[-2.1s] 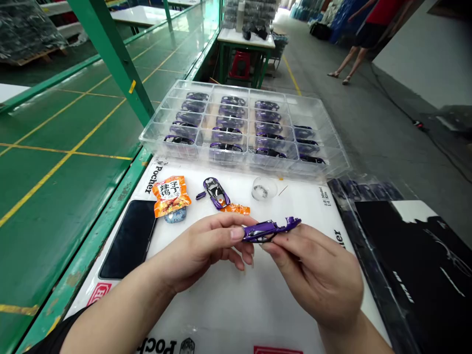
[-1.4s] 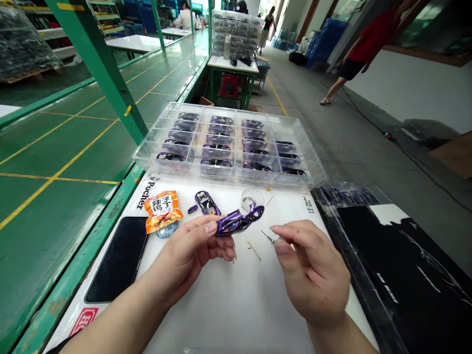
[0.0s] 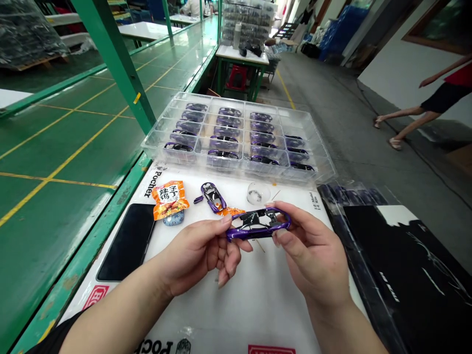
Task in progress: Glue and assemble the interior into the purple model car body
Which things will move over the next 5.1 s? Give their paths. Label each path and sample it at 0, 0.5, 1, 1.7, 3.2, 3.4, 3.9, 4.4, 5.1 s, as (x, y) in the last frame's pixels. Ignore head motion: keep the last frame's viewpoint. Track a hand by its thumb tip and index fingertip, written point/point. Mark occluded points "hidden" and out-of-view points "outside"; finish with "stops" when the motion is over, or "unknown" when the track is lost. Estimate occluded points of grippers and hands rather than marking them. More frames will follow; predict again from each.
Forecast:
purple model car body: (257, 224) (271, 233) (260, 232) (259, 233) (289, 302) (267, 259) (261, 248) stops
left hand: (232, 215)/(249, 251) (235, 215)/(226, 188) (255, 243)/(253, 225) (255, 241)/(257, 226) (264, 311)/(276, 270) (255, 260)/(270, 251) (259, 255)/(264, 241) (262, 269)/(260, 238) (267, 277)/(259, 238)
right hand: (274, 229)/(278, 204) (299, 224)/(287, 205) (270, 229)/(273, 209) (268, 233)/(272, 208) (274, 217)/(265, 226) (275, 218)/(271, 201) (269, 236)/(269, 213) (271, 241)/(271, 218) (271, 246)/(274, 226)

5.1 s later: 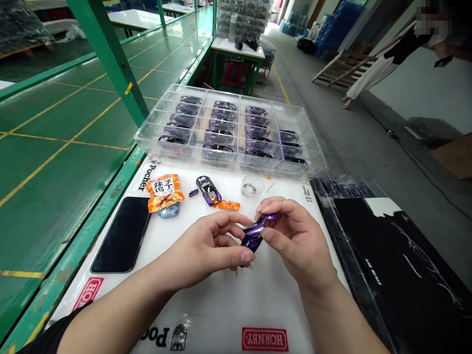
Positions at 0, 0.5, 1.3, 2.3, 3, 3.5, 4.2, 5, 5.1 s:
purple model car body: (255, 236) (256, 228) (256, 224) (252, 225) (250, 227) (245, 230) (254, 228) (258, 233) (258, 233)
left hand: (260, 261)/(253, 228) (258, 253)/(248, 223) (241, 223)/(250, 222) (233, 215)/(242, 221) (243, 221)/(241, 224) (235, 212)/(238, 214) (244, 229)/(248, 221) (250, 242)/(260, 224) (251, 242)/(261, 224)
right hand: (264, 233)/(267, 214) (259, 229)/(264, 208) (264, 219)/(256, 206) (261, 237)/(259, 204) (270, 211)/(262, 208) (267, 217)/(260, 212) (271, 217)/(264, 209) (279, 215)/(269, 208) (279, 216)/(270, 207)

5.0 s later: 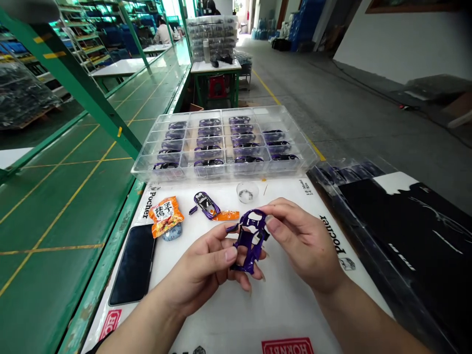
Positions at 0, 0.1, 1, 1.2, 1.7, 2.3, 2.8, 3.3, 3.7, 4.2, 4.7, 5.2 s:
purple model car body: (249, 241) (249, 241) (244, 249) (243, 248) (240, 248) (238, 245) (216, 213) (221, 218) (224, 229) (228, 235) (237, 246) (244, 253)
wooden toothpick: hidden hidden hidden hidden hidden hidden (257, 239) (259, 236) (261, 232) (265, 226) (252, 244) (256, 246)
left hand: (241, 252)/(252, 231) (242, 252)/(253, 231) (235, 271)/(253, 232) (234, 272)/(252, 231) (228, 269)/(246, 235) (225, 265)/(244, 232) (216, 228)/(217, 211) (222, 236)/(218, 205) (235, 256)/(223, 206) (242, 257)/(228, 205) (250, 272)/(244, 215) (249, 281)/(253, 224)
right hand: (266, 219)/(255, 214) (265, 220)/(254, 213) (257, 248)/(246, 229) (255, 249)/(243, 230) (258, 246)/(246, 231) (267, 234)/(251, 219) (260, 213)/(259, 218) (255, 232)/(255, 236) (262, 238)/(258, 242) (269, 231)/(269, 220) (268, 251)/(266, 247) (269, 253)/(270, 251)

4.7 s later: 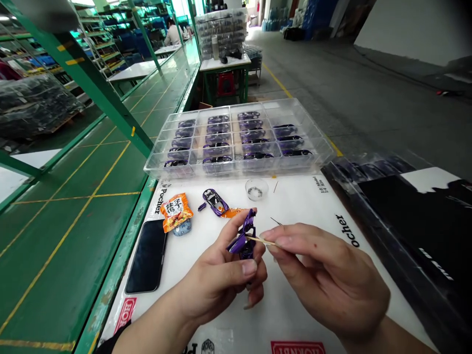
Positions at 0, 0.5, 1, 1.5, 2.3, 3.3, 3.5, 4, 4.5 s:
purple model car body: (245, 243) (253, 251) (254, 254) (257, 256) (253, 257) stops
wooden toothpick: (261, 241) (265, 243) (266, 246) (267, 255) stops
left hand: (258, 269)/(253, 212) (258, 279)/(262, 222) (259, 282)/(266, 223) (265, 286)/(268, 225) (224, 229)/(267, 223) (231, 232)/(266, 223) (230, 231)/(262, 222) (243, 250)/(264, 223) (247, 262)/(262, 221)
right hand: (278, 250)/(276, 245) (279, 251)/(280, 250) (278, 255)/(278, 254) (275, 257)/(281, 253) (278, 260)/(280, 261) (281, 259)/(279, 264) (280, 258)/(278, 265) (284, 260)/(281, 265) (286, 261)/(285, 264)

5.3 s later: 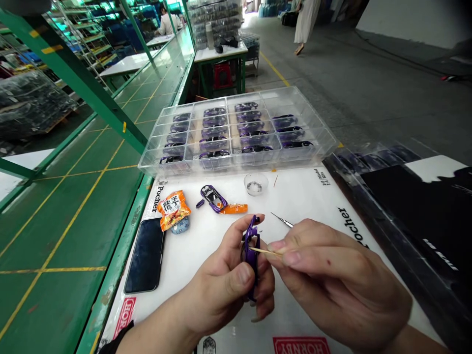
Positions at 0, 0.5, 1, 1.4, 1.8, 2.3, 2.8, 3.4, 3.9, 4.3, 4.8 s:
wooden toothpick: (266, 252) (266, 251) (265, 251) (265, 252) (265, 250) (265, 250) (265, 245) (265, 237) stops
left hand: (252, 271)/(260, 219) (261, 266)/(263, 219) (262, 266)/(263, 220) (260, 264)/(265, 221) (263, 265)/(264, 221) (261, 261)/(264, 221) (264, 264)/(259, 218) (245, 244)/(259, 217) (251, 256)/(258, 217) stops
right hand: (284, 258)/(285, 267) (284, 261)/(287, 268) (281, 263)/(286, 268) (280, 262)/(283, 265) (280, 258)/(287, 265) (280, 258)/(283, 264) (277, 254)/(281, 253) (273, 234)/(286, 235) (274, 236)/(287, 235) stops

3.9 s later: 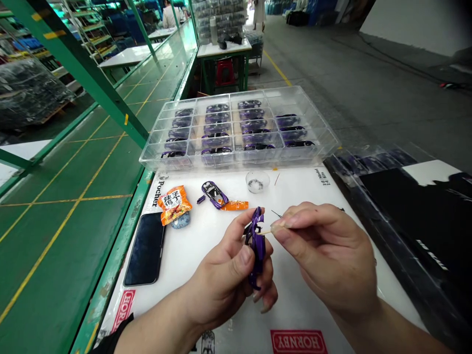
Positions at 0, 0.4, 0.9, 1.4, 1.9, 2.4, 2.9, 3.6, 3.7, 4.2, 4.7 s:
purple model car body: (256, 248) (256, 247) (256, 247) (243, 237) (248, 244) (262, 254) stops
wooden toothpick: (267, 233) (268, 233) (268, 233) (279, 224) (287, 220) (279, 231) (281, 235) (277, 234) stops
left hand: (254, 249)/(261, 213) (257, 251)/(261, 212) (255, 249)/(260, 212) (265, 274)/(248, 207) (265, 301)/(255, 217) (275, 314)/(268, 222) (275, 321)/(269, 226) (274, 328)/(267, 228) (274, 326)/(268, 229) (273, 324)/(268, 234) (276, 325)/(269, 241)
right hand: (276, 231)/(290, 230) (276, 230)/(290, 231) (276, 233)/(292, 231) (286, 227)/(299, 222) (297, 222)/(310, 217) (293, 241)/(306, 239) (298, 247)/(308, 245) (296, 248)/(305, 247) (296, 248)/(304, 247) (297, 249)/(302, 250) (296, 248)/(300, 250)

